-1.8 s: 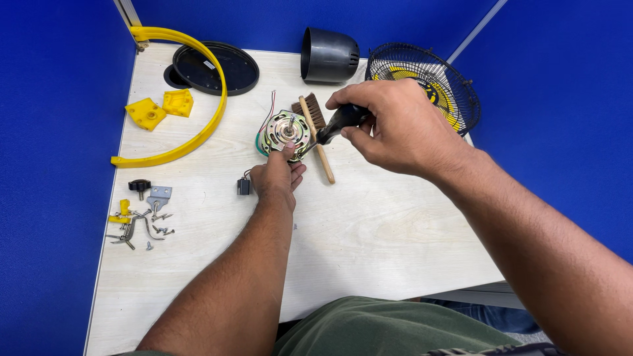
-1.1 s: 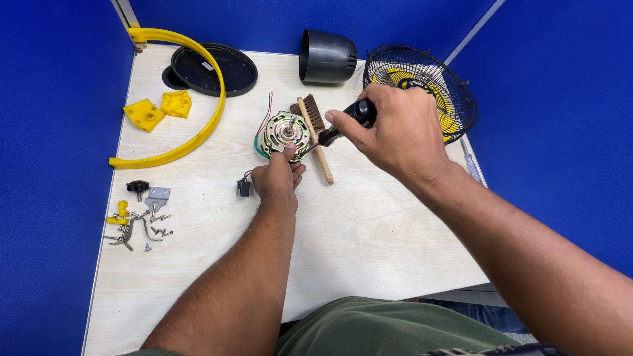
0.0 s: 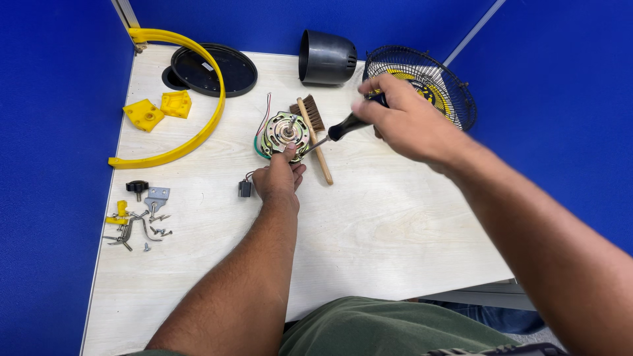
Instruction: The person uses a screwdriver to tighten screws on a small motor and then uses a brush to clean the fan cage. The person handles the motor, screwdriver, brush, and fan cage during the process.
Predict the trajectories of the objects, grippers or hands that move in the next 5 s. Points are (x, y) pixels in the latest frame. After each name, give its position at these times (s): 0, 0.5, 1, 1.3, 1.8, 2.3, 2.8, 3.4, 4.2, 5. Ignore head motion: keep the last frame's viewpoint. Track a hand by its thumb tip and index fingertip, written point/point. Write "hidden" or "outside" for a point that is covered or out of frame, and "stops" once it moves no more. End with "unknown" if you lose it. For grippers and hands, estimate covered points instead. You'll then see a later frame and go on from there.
black-handled screwdriver: (338, 131) (337, 132) (340, 133) (341, 136) (341, 137) (339, 139) (339, 137) (379, 157) (341, 173) (341, 173)
small metal fan motor with wires: (287, 134) (286, 134) (288, 133) (288, 134) (288, 134) (288, 134) (289, 134) (288, 131) (296, 145) (288, 153)
left hand: (293, 147)/(289, 161) (293, 146)/(291, 161) (295, 146)/(292, 160) (296, 146)/(292, 159) (295, 147)/(291, 160) (297, 147)/(292, 160) (297, 147)/(294, 159) (300, 148)/(284, 161) (282, 189)/(270, 192) (290, 216)/(275, 207)
right hand: (358, 103)/(363, 94) (350, 124)/(364, 109) (364, 136)/(372, 101) (363, 140)/(354, 120) (361, 139)/(363, 120) (338, 139)/(361, 103) (355, 116)/(368, 123) (405, 163)/(403, 155) (316, 184)/(327, 124) (331, 176)/(328, 155)

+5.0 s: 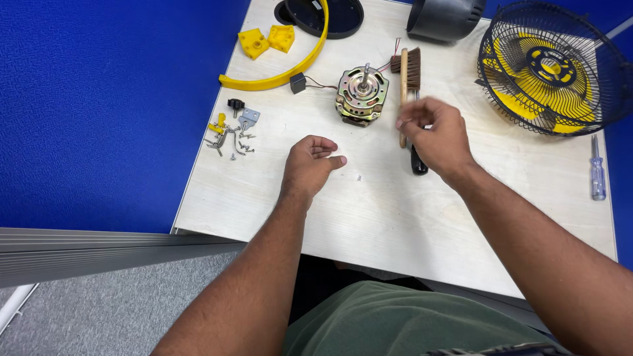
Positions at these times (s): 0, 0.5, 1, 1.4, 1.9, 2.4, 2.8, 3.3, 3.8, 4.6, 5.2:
small metal fan motor with wires: (361, 95) (360, 93) (337, 94) (341, 108) (353, 104) (359, 91) (388, 74) stops
wooden brush: (405, 91) (405, 91) (405, 91) (405, 91) (405, 91) (405, 91) (405, 91) (405, 91) (405, 91) (403, 93) (421, 88)
black wire fan cage half: (552, 65) (552, 65) (552, 65) (552, 65) (552, 65) (552, 65) (552, 65) (548, 79) (572, 25) outside outside
left hand: (345, 159)/(334, 148) (341, 164)/(336, 154) (332, 127)/(320, 115) (331, 147)/(323, 121) (330, 133)/(328, 135) (353, 131)/(341, 147) (359, 112)/(333, 150) (357, 117)/(336, 143) (368, 60)/(357, 80) (324, 8)/outside outside
right hand: (399, 129)/(403, 108) (359, 98)/(386, 86) (339, 133)/(366, 75) (340, 153)/(368, 88) (339, 145)/(382, 97) (372, 131)/(388, 95) (439, 114)/(449, 88) (500, 121)/(512, 108) (510, 102)/(518, 93) (391, 156)/(406, 129) (429, 119)/(427, 130)

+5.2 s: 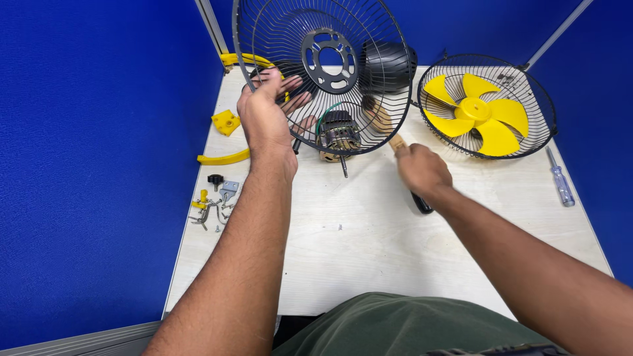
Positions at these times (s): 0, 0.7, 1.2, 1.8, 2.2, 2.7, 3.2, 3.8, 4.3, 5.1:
wooden brush: (386, 127) (432, 31) (339, 63) (421, 34) (384, 55) (371, 97) (451, 47) (428, 102) (399, 14) (409, 16)
black wire fan cage half: (327, 61) (364, 67) (370, 58) (372, 45) (368, 33) (363, 26) (364, 43) (357, 35) (410, 58) (404, 60)
left hand: (273, 75)/(279, 74) (296, 55)/(303, 56) (297, 51)/(309, 46) (292, 24)/(306, 23) (286, 18)/(303, 17) (277, 7)/outside (291, 19)/(300, 15) (283, 3)/(295, 1) (354, 8)/(363, 9) (351, 21)/(365, 23)
right hand: (400, 152)/(402, 162) (419, 89)/(419, 100) (364, 111)/(356, 83) (435, 77)/(428, 56) (427, 85)/(412, 72) (417, 122)/(408, 107) (485, 69)/(486, 54) (462, 122)/(457, 108) (424, 55)/(426, 27) (419, 54)/(407, 52)

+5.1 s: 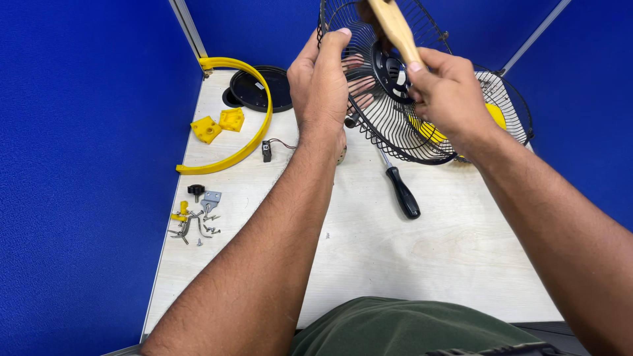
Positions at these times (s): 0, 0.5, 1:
wooden brush: (397, 29) (412, 15) (444, 44)
black wire fan cage half: (393, 72) (386, 71) (368, 67)
left hand: (340, 33)/(354, 36) (325, 11)/(339, 16) (325, 30)/(316, 8)
right hand: (407, 66)/(395, 63) (419, 33)/(398, 20) (456, 77)/(465, 53)

